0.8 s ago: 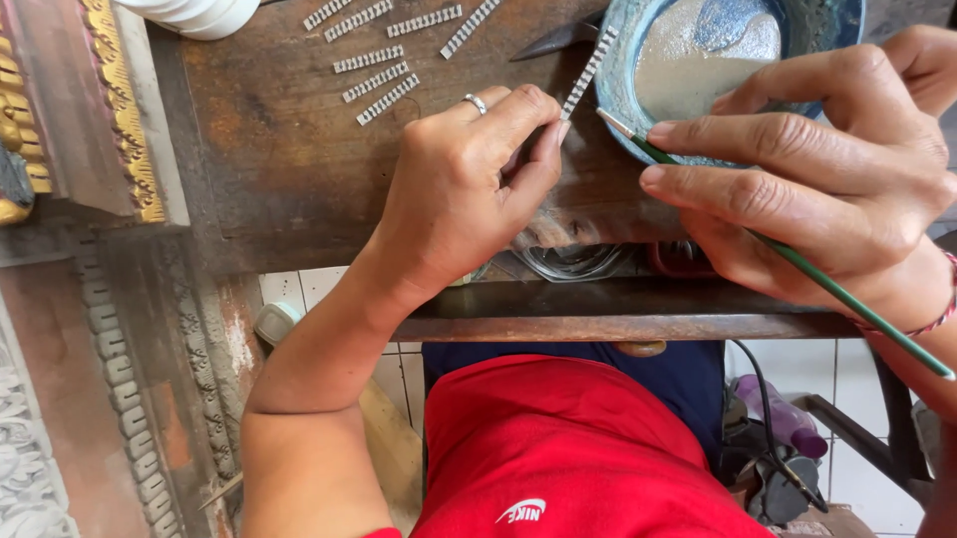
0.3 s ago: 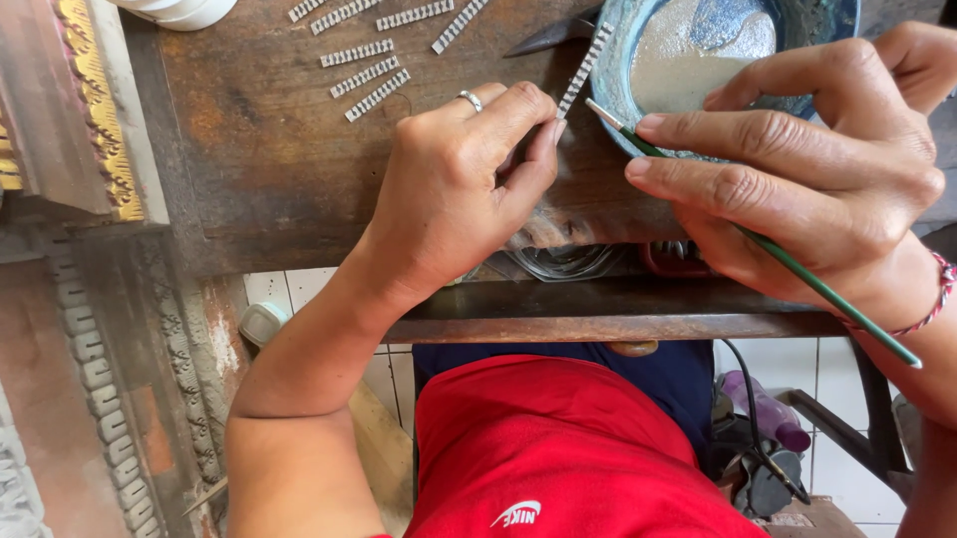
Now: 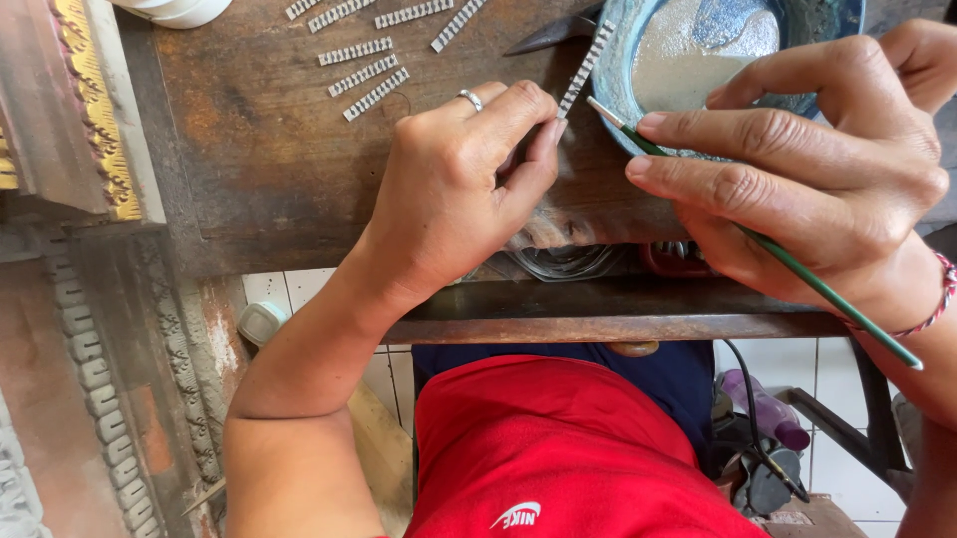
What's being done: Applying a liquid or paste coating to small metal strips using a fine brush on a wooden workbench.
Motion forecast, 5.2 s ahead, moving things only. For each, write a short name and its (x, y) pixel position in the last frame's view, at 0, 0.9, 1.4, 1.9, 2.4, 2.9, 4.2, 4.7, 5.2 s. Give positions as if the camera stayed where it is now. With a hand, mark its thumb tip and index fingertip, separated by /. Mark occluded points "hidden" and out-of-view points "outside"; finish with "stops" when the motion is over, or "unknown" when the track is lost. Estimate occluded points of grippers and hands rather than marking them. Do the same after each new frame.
green fine paintbrush: (754, 235) (822, 227) (863, 222) (862, 213) (862, 162) (870, 105) (854, 162) (859, 170) (867, 166)
small patterned metal strip: (586, 69) (595, 79) (600, 76) (599, 75) (590, 70) (587, 84) stops
left hand: (543, 118)/(547, 130) (558, 120)/(559, 133) (558, 124)/(562, 139) (556, 122)/(560, 137) (547, 118)/(548, 127) (531, 104)/(535, 115) (534, 99)/(542, 104) stops

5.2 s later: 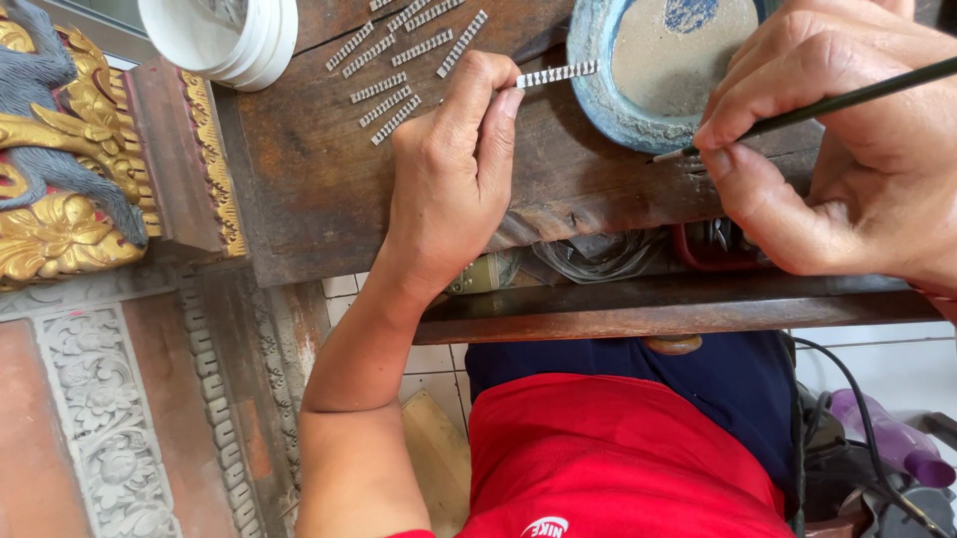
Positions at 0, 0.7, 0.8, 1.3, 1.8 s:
green fine paintbrush: (831, 103) (841, 75) (841, 73) (833, 69) (830, 18)
right hand: (699, 127)/(709, 131) (724, 99)/(737, 98) (725, 96)/(739, 92) (724, 94)/(743, 85) (745, 29)/(753, 31)

